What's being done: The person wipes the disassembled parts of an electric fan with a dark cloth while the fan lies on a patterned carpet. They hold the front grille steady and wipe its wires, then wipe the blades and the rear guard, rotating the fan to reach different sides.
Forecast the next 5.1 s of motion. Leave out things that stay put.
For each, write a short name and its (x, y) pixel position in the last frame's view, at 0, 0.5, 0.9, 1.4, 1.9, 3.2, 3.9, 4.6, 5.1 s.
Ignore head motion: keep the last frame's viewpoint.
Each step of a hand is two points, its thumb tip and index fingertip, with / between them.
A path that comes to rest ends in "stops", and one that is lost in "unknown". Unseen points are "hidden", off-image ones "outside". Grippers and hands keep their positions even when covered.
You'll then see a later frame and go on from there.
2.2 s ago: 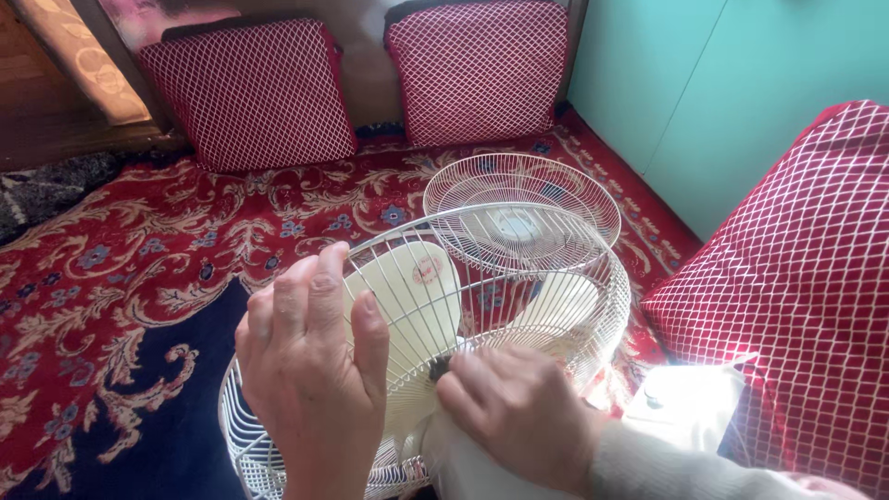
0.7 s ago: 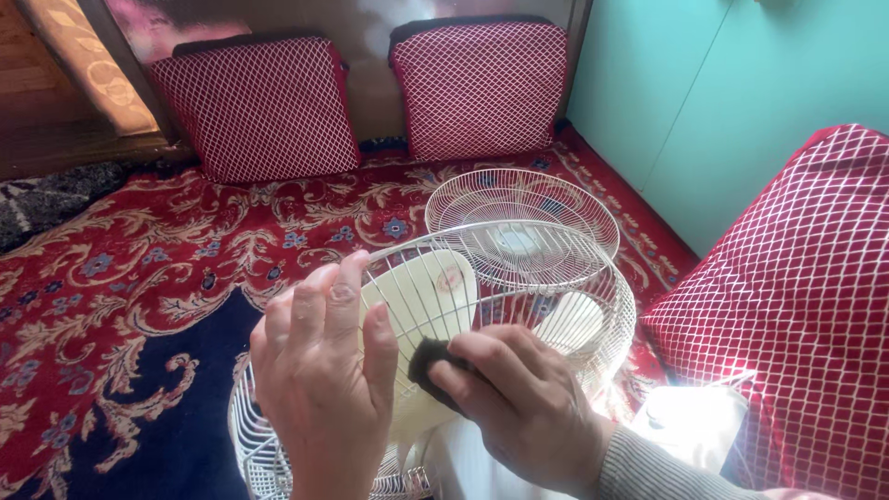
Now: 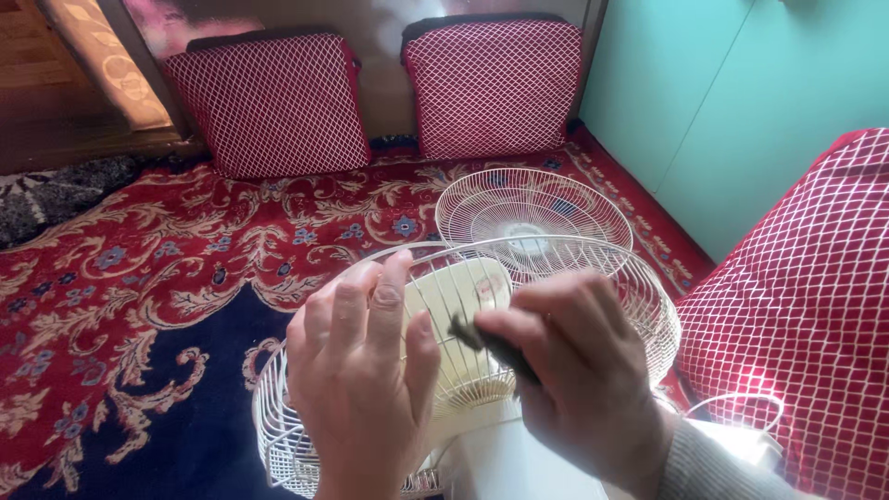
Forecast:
white electric fan with wire guard: (469, 389) (482, 367) (490, 367) (472, 377) (452, 372) (455, 365) stops
dark cloth: (493, 347) (530, 220) (594, 215) (576, 214) (458, 305) (457, 348) (432, 311) (425, 326) (421, 326)
left hand: (421, 310)/(399, 253) (373, 366)/(319, 343) (381, 367)/(316, 390) (351, 368)/(283, 387) (433, 352)/(351, 259) (430, 344)/(363, 261) (435, 350)/(350, 263) (432, 348)/(352, 265) (353, 331)/(350, 266)
right hand: (490, 344)/(491, 316) (507, 212)/(516, 207) (573, 200)/(573, 208) (556, 205)/(553, 214) (465, 327)/(453, 303) (467, 372)/(453, 345) (441, 329)/(429, 297) (436, 343)/(422, 317) (434, 347)/(419, 318)

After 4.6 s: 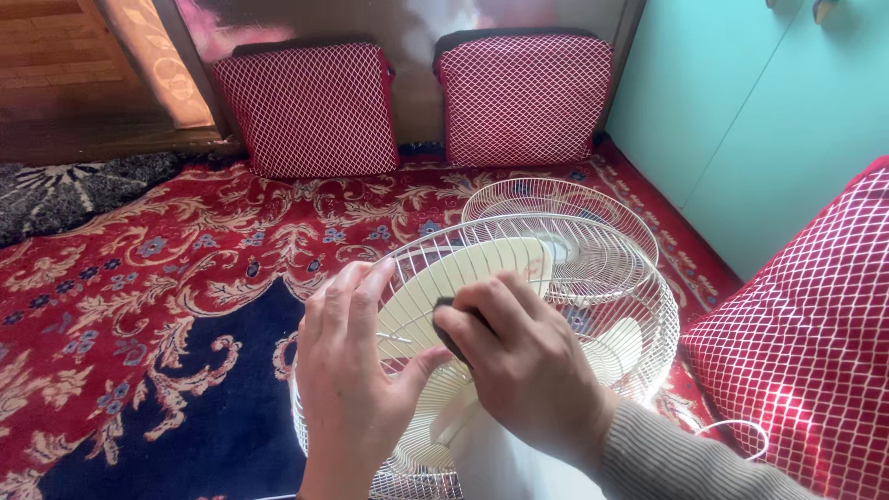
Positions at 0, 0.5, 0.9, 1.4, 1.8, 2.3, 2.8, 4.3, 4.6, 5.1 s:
dark cloth: (450, 326) (447, 326) (462, 362) (445, 358) (393, 312) (416, 334) (452, 358) (497, 366) (486, 365) (471, 394)
left hand: (454, 350)/(382, 264) (385, 326)/(380, 265) (371, 322)/(385, 261) (360, 324)/(384, 265) (356, 324)/(347, 256) (351, 328)/(340, 254) (357, 318)/(344, 250) (374, 303)/(362, 258) (368, 306)/(358, 262) (378, 304)/(363, 261)
right hand: (460, 344)/(448, 317) (458, 348)/(445, 318) (473, 400)/(459, 369) (435, 381)/(426, 353) (391, 304)/(389, 295) (411, 358)/(398, 331) (477, 401)/(474, 389) (515, 444)/(476, 380) (513, 421)/(472, 389) (494, 429)/(466, 403)

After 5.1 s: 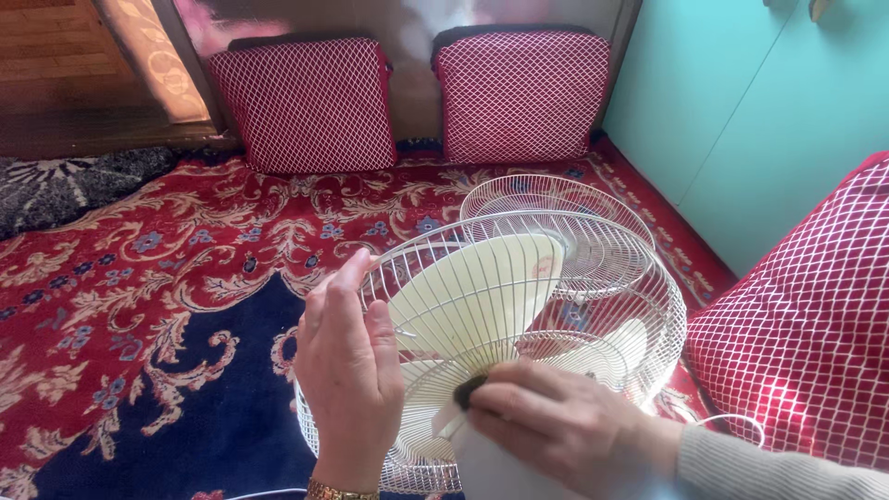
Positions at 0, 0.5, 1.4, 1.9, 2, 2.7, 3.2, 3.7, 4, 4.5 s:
white electric fan with wire guard: (486, 361) (487, 368) (482, 363) (481, 363) (484, 365) (497, 360) (484, 351) (493, 318) (480, 313) (479, 312)
dark cloth: (469, 390) (415, 268) (411, 262) (376, 238) (384, 260) (566, 236) (631, 215) (698, 204) (673, 222) (542, 192)
left hand: (377, 300)/(362, 256) (384, 300)/(371, 260) (358, 313)/(332, 258) (363, 322)/(328, 263) (378, 318)/(332, 264) (358, 335)/(338, 346) (360, 273)/(296, 309) (468, 191)/(347, 213) (487, 198)/(361, 176) (479, 220)/(371, 183)
right hand: (493, 425)/(464, 399) (424, 292)/(403, 247) (434, 340)/(396, 280) (382, 295)/(364, 238) (395, 329)/(363, 270) (538, 205)/(540, 206) (599, 155)/(593, 188) (664, 164)/(656, 166) (673, 165)/(646, 169) (538, 204)/(529, 149)

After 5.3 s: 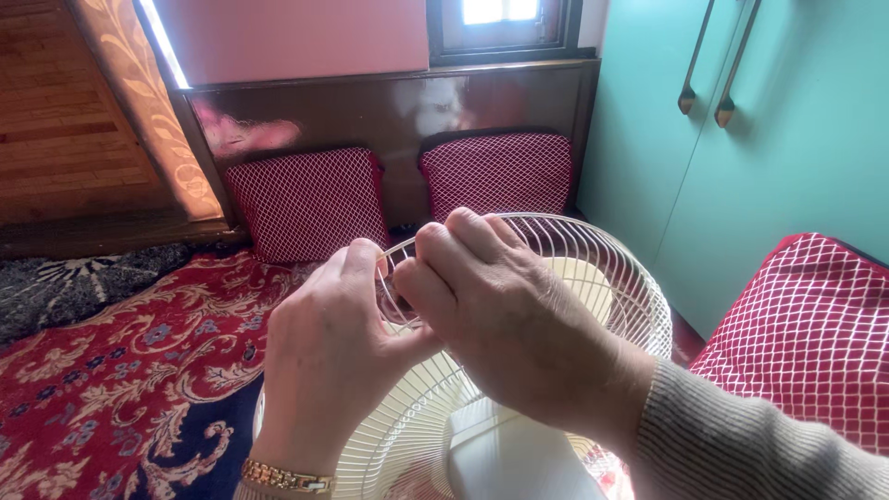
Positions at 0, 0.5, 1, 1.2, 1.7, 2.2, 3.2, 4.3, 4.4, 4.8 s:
white electric fan with wire guard: (472, 389) (489, 385) (490, 383) (478, 385) (483, 382) (475, 389) (488, 392) (482, 394) (475, 393) (487, 395)
dark cloth: (482, 287) (473, 288) (455, 263) (419, 277) (489, 396) (469, 353) (517, 338) (479, 392) (468, 389) (463, 401)
left hand: (466, 313)/(377, 281) (492, 331)/(394, 283) (476, 322)/(385, 265) (456, 302)/(381, 265) (451, 288)/(375, 298) (508, 285)/(450, 218) (526, 293)/(457, 219) (520, 286)/(452, 217) (518, 285)/(449, 212) (527, 290)/(461, 217)
right hand: (429, 320)/(419, 295) (470, 312)/(482, 279) (455, 269)/(460, 256) (418, 297)/(418, 256) (510, 428)/(487, 395) (490, 383)/(478, 335) (506, 358)/(528, 337) (501, 406)/(512, 402) (498, 401)/(506, 401) (479, 409)/(488, 404)

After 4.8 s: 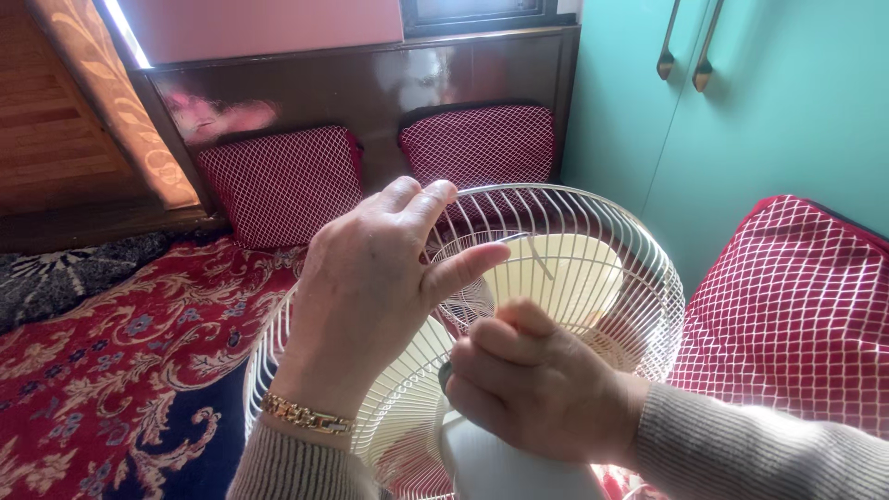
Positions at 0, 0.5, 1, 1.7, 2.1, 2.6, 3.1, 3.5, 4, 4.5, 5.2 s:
white electric fan with wire guard: (469, 368) (472, 365) (470, 361) (466, 364) (481, 365) (473, 360) (467, 363) (455, 356) (456, 357) (466, 360) (474, 357)
dark cloth: (447, 375) (435, 379) (543, 355) (447, 393) (521, 379) (575, 393) (499, 343) (508, 327) (472, 272) (472, 281) (505, 275)
left hand: (505, 263)/(439, 193) (518, 258)/(447, 186) (514, 260)/(448, 188) (504, 262)/(437, 195) (524, 268)/(458, 194) (501, 261)/(443, 193) (512, 261)/(445, 198) (495, 248)/(429, 192) (465, 204)/(435, 199) (474, 198)/(444, 238) (510, 236)/(452, 198)
right hand: (463, 382)/(472, 376) (462, 394)/(467, 380) (545, 360)/(571, 359) (481, 434)/(460, 394) (541, 413)/(509, 361) (586, 414)/(576, 375) (488, 381)/(490, 362) (497, 347)/(497, 332) (480, 316)/(459, 283) (461, 327)/(437, 296) (511, 301)/(509, 273)

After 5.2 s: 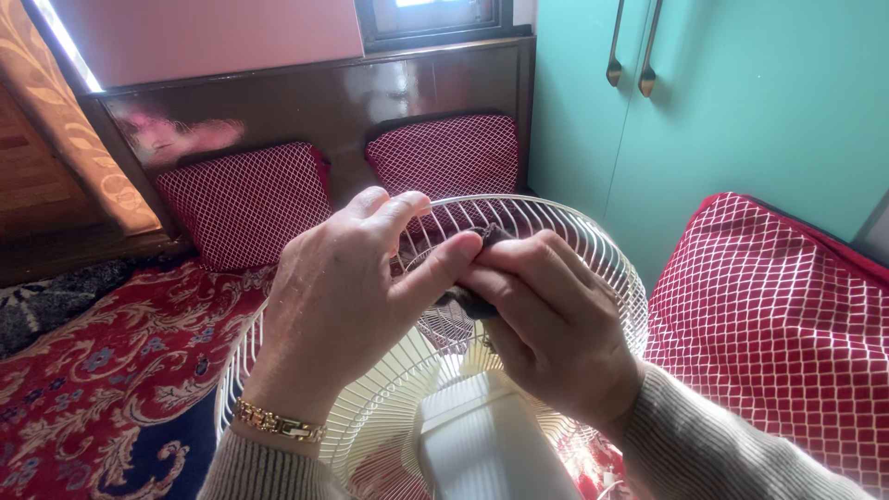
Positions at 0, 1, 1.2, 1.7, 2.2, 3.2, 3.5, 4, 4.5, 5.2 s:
white electric fan with wire guard: (444, 369) (438, 372) (435, 373) (443, 370) (447, 371) (473, 358) (470, 364) (467, 360) (467, 359) (459, 357)
dark cloth: (469, 285) (528, 248) (503, 241) (464, 229) (458, 210) (502, 211) (384, 326) (447, 392) (435, 382) (460, 394)
left hand: (471, 246)/(416, 210) (465, 293)/(399, 224) (466, 297)/(392, 212) (482, 292)/(379, 168) (483, 285)/(379, 147) (374, 376)/(316, 306) (382, 389)/(318, 304) (370, 387)/(314, 311) (366, 397)/(313, 314) (373, 378)/(308, 299)
right hand: (478, 310)/(473, 283) (521, 255)/(525, 236) (481, 240)/(479, 235) (435, 237)/(433, 222) (431, 223)/(439, 209) (472, 220)/(471, 211) (369, 308)/(354, 284) (457, 419)/(453, 398) (422, 409)/(417, 385) (463, 438)/(455, 413)

